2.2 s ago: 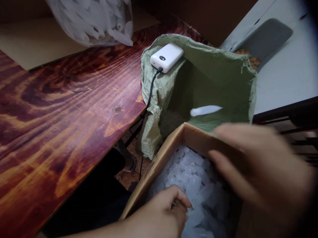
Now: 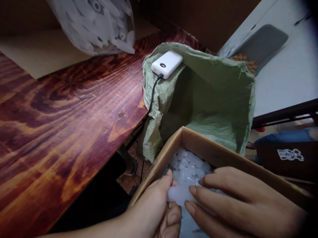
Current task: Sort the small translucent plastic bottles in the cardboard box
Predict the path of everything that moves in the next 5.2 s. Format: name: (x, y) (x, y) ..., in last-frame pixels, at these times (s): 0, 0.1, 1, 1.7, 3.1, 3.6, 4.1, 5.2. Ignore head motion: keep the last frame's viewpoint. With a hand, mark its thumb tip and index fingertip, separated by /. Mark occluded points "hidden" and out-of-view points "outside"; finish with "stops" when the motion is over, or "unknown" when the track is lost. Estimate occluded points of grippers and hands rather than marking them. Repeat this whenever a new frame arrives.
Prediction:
small translucent plastic bottle: (185, 194) (185, 194) (183, 195) (171, 183) hidden hidden hidden hidden
left hand: (168, 171)/(177, 196) (169, 170)/(178, 196) (164, 171)/(174, 187) (157, 170)/(169, 184) (179, 179)/(182, 218) unknown
right hand: (206, 210)/(188, 207) (210, 213)/(190, 212) (188, 200)/(176, 182) (176, 190)/(165, 175) unknown

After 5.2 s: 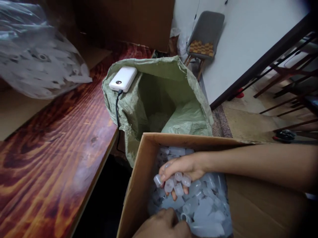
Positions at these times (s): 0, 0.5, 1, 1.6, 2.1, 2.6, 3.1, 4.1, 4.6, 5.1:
handful of translucent plastic caps: (173, 183) (168, 170) (162, 153) (148, 200) (149, 198) (153, 201) (156, 203) (144, 201) (145, 194) (149, 192)

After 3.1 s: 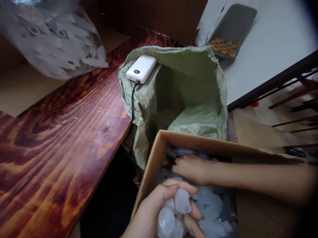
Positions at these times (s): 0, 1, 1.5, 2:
handful of translucent plastic caps: (173, 213) (163, 209) (158, 198) (166, 199)
left hand: (176, 182)/(195, 192) (162, 168)/(175, 178) (165, 169)/(175, 172) (166, 168)/(187, 180)
right hand: (183, 179)/(177, 180) (159, 204)/(144, 187) unknown

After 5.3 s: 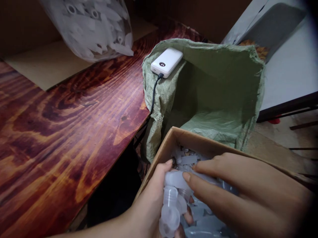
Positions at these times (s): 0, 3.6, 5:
handful of translucent plastic caps: (171, 210) (172, 222) (176, 227)
left hand: (166, 162)/(195, 203) (186, 179)/(181, 186) (200, 189)/(192, 197)

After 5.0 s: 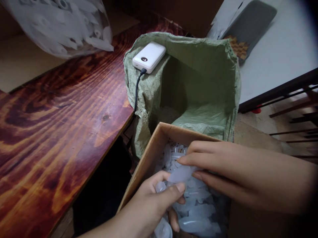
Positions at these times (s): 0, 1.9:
handful of translucent plastic caps: (162, 221) (164, 207)
left hand: (185, 181)/(179, 190) (167, 169)/(178, 190)
right hand: (197, 174)/(185, 169) (198, 187)/(192, 186)

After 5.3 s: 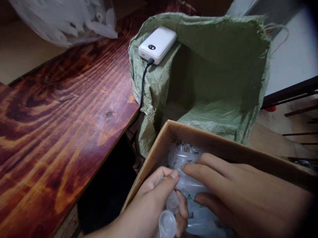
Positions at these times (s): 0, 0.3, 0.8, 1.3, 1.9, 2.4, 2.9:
small translucent plastic bottle: (192, 185) (193, 187) (194, 189) (194, 191) (191, 189) (195, 191) hidden
left hand: (174, 169)/(175, 184) (177, 169)/(176, 184) (179, 171)/(178, 185) (180, 173)/(178, 184) (181, 174)/(178, 183) (184, 173)/(179, 184) (169, 166)/(182, 184)
right hand: (198, 186)/(185, 181) (198, 188)/(182, 176) (193, 194)/(183, 178) (195, 201)/(179, 169) (197, 192)/(178, 171) unknown

